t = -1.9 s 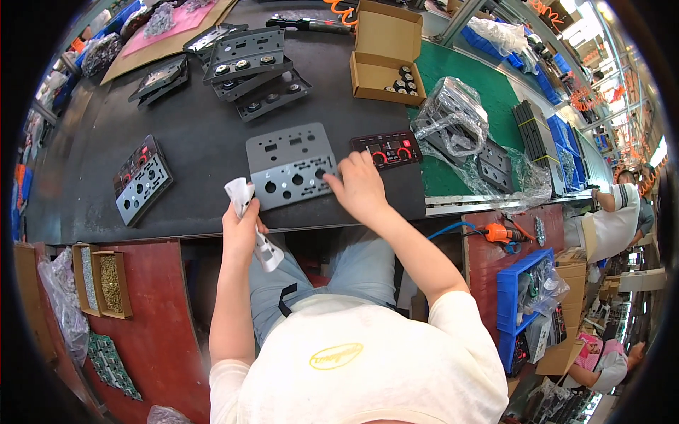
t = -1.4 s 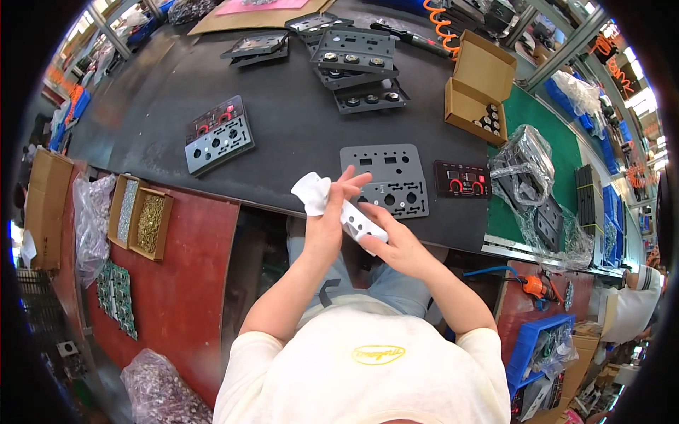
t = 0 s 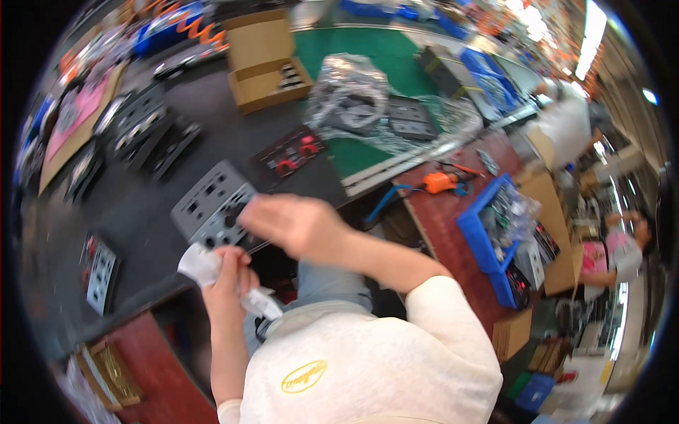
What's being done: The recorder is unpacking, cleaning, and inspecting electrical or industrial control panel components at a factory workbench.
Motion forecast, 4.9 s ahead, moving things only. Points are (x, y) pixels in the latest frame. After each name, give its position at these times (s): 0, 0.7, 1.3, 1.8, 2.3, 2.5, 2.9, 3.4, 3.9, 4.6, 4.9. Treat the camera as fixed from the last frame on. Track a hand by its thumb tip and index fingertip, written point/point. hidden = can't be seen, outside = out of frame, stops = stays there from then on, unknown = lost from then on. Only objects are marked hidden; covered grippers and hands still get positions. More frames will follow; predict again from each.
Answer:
crumpled white backing paper: (221, 278) (216, 290) (215, 288) (216, 281) (206, 282) (188, 295) (203, 301) (190, 307) (181, 277) (188, 280) (164, 240)
black and red faceplate sticker: (242, 215) (239, 266) (248, 264) (223, 263) (236, 257) (238, 248) (221, 233) (224, 252) (220, 230) (223, 234) (199, 200)
left hand: (228, 252)/(237, 253) (231, 272)/(229, 264) (227, 281)/(228, 273) (233, 268)/(213, 238) (191, 272)/(204, 244) (158, 287)/(168, 279) (219, 278)/(214, 280) (207, 292)/(201, 294) (193, 261)/(187, 255) (203, 267)/(184, 261) (175, 229)/(165, 227)
right hand: (274, 231)/(249, 219) (257, 285)/(239, 258) (261, 250)/(258, 253) (240, 268)/(238, 273) (266, 246)/(256, 254) (293, 216)/(284, 224) (251, 272)/(250, 262) (273, 224)/(270, 208) (264, 204)/(260, 193) (271, 206)/(266, 194) (242, 173)/(240, 164)

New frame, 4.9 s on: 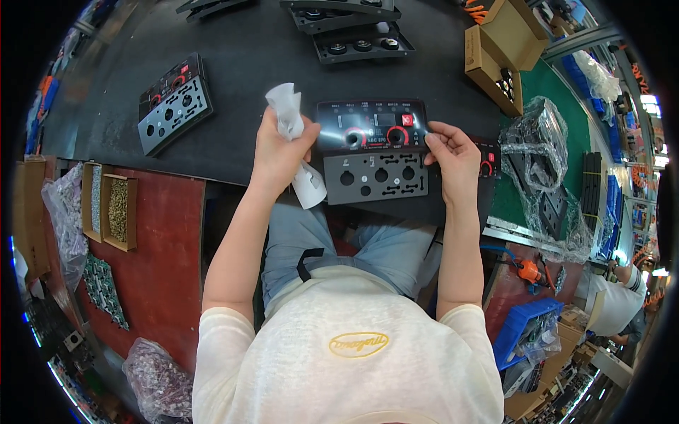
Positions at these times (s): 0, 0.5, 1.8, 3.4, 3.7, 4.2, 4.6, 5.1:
crumpled white backing paper: (292, 129) (305, 138) (299, 138) (305, 133) (290, 147) (278, 180) (126, 147) (121, 128)
grey metal panel with holes: (373, 156) (373, 156) (373, 156) (375, 160) (374, 157) (356, 179) (168, 92) (169, 106)
black and red faceplate sticker: (371, 125) (374, 137) (368, 140) (371, 139) (371, 133) (359, 149) (155, 73) (160, 85)
left hand: (316, 128)/(303, 117) (322, 137)/(309, 124) (317, 138)/(305, 124) (319, 131)/(305, 117) (306, 141)/(306, 129) (307, 172)/(302, 164) (128, 116)/(136, 121) (130, 110)/(125, 112)
right hand: (429, 136)/(430, 125) (430, 142)/(430, 131) (422, 143)/(425, 134) (425, 145)/(432, 142) (420, 144)/(427, 142) (414, 173)/(421, 160) (442, 180)/(441, 159) (497, 172)/(499, 160)

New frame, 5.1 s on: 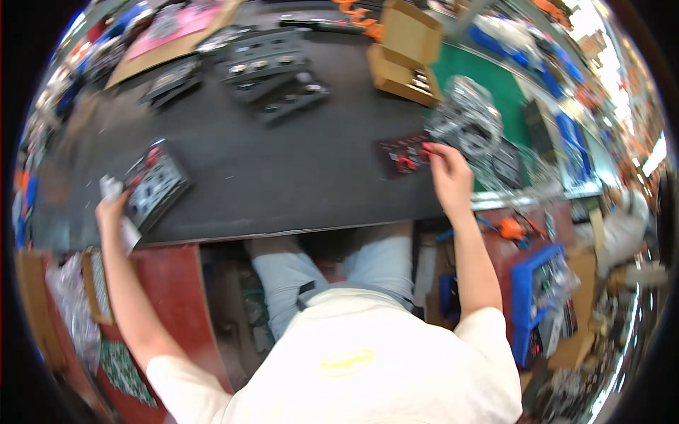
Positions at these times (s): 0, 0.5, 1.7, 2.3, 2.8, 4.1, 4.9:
crumpled white backing paper: (117, 207) (209, 206) (293, 237) (281, 229) (333, 239) (333, 243) (325, 238)
grey metal panel with holes: (503, 164) (503, 164) (341, 181) (322, 182) stops
black and red faceplate sticker: (404, 154) (404, 154) (404, 154) (419, 157) (361, 218) (355, 227) (329, 229)
left hand: (123, 189)/(118, 193) (208, 175)/(218, 170) (306, 220)/(303, 213) (288, 220)/(283, 218) (357, 233)/(358, 238) (343, 242)/(346, 235) (334, 222)/(328, 195)
right hand: (437, 159)/(435, 149) (422, 173)/(419, 157) (393, 175)/(379, 178) (408, 180)/(402, 166) (373, 237)/(358, 221) (376, 210)/(369, 211) (349, 221)/(343, 232)

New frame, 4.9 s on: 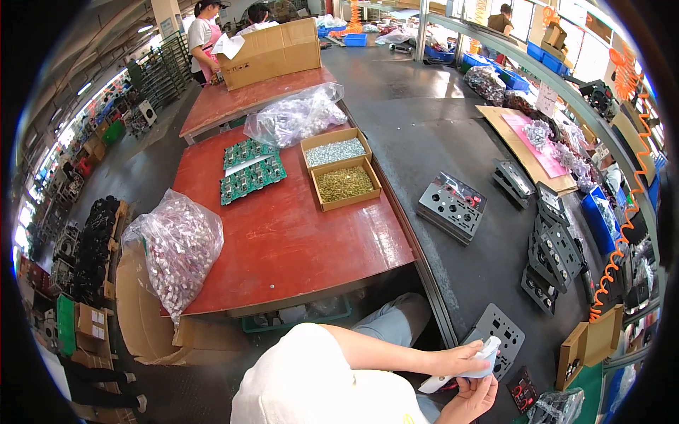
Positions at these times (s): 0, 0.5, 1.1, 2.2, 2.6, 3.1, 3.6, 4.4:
crumpled white backing paper: (467, 366) (454, 353) (464, 349) (471, 346) (479, 318) (482, 314) (481, 319) (480, 322)
black and red faceplate sticker: (480, 366) (482, 362) (512, 416) (528, 360) (520, 340) (514, 348) (509, 350) (509, 350)
left hand: (488, 367)/(494, 354) (471, 343)/(477, 348) (461, 361)/(473, 347) (485, 359)/(480, 360) (488, 335)/(485, 332) (488, 330)/(486, 326) (486, 334)/(489, 322) (484, 335)/(488, 320)
right hand: (492, 376)/(480, 375) (486, 381)/(480, 374) outside (489, 380)/(501, 382) (500, 383)/(511, 381) (514, 381)/(516, 378) (511, 383)/(516, 384) (509, 383)/(514, 386)

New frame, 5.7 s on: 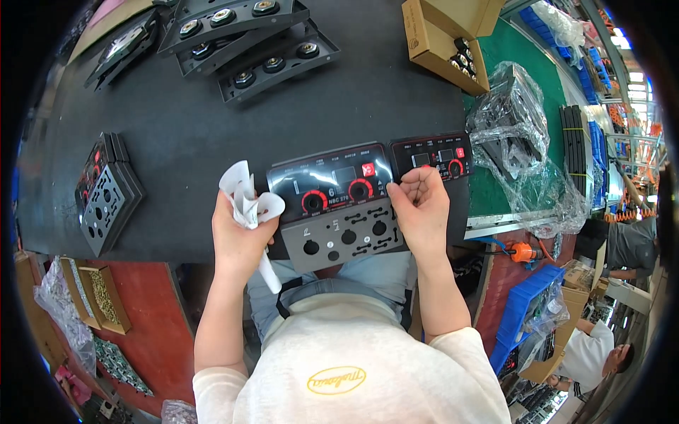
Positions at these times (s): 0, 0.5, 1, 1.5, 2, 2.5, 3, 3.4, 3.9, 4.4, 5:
crumpled white backing paper: (250, 212) (246, 213) (230, 221) (246, 256) (223, 261) (105, 288) (109, 253) (115, 250) (128, 237) (222, 221) (379, 132)
grey metal panel with holes: (336, 212) (335, 213) (341, 203) (341, 215) (322, 259) (152, 235) (97, 191) (103, 190) (101, 196) stops
black and red faceplate sticker: (330, 182) (331, 180) (333, 179) (331, 196) (306, 251) (121, 223) (80, 184) (86, 175) (87, 186) stops
stack of black and red faceplate stickers: (432, 156) (432, 156) (432, 156) (432, 156) (432, 156) (432, 156) (432, 156) (432, 156) (432, 156) (432, 156) (419, 131)
plastic-wrapped bundle of metal panels: (507, 114) (507, 114) (507, 114) (507, 114) (507, 114) (507, 114) (507, 114) (507, 114) (507, 114) (500, 112) (479, 94)
left hand: (276, 210)/(254, 193) (273, 212)/(252, 199) (246, 206)/(243, 196) (256, 239)/(262, 215) (238, 244)/(241, 226) (88, 269)/(98, 259) (112, 254)/(91, 242) (111, 245)/(97, 231) (133, 219)/(123, 202) (251, 199)/(250, 176) (383, 149)/(379, 110)
right hand: (390, 187)/(403, 182) (387, 189)/(399, 182) (399, 182)/(406, 180) (391, 203)/(402, 182) (385, 254)/(386, 212) (187, 218)/(179, 170) (110, 154)/(118, 143) (141, 192)/(136, 174) (514, 149)/(521, 140) (538, 133)/(541, 140) (515, 106)/(507, 108)

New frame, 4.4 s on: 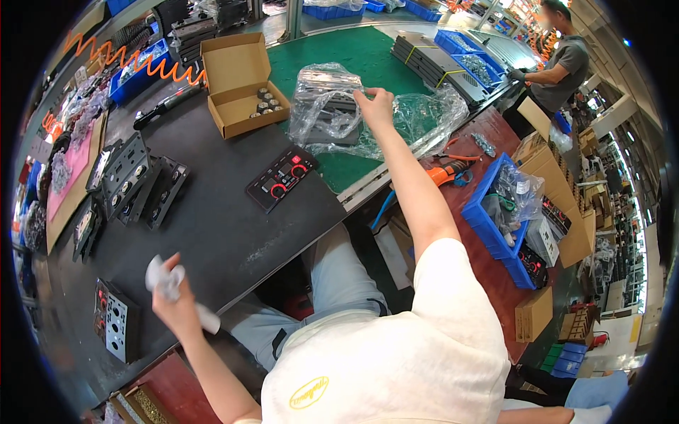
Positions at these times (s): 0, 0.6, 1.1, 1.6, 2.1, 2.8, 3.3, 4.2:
crumpled white backing paper: (172, 286) (247, 192) (199, 211) (220, 201) (260, 206) (269, 195) (301, 168) (301, 169)
stack of black and red faceplate stickers: (281, 178) (271, 171) (220, 187) (232, 183) (227, 194) stops
plastic-wrapped bundle of metal panels: (327, 106) (314, 107) (342, 102) (316, 142) (302, 163) (317, 162) (344, 156) (348, 155)
grey metal panel with holes: hidden hidden hidden (358, 117) (337, 120) (364, 107) (390, 118) (403, 120)
left hand: (180, 268)/(174, 256) (257, 200)/(239, 179) (214, 216)/(196, 205) (237, 194)/(222, 188) (276, 199)/(252, 175) (287, 180)/(262, 164) (320, 164)/(292, 143) (321, 161)/(297, 141)
right hand: (353, 92)/(368, 92) (331, 91)/(337, 97) (358, 87)/(375, 79) (313, 179)/(309, 154) (362, 124)/(368, 123) (388, 108)/(395, 97) (405, 105)/(408, 107) (385, 137)/(401, 125)

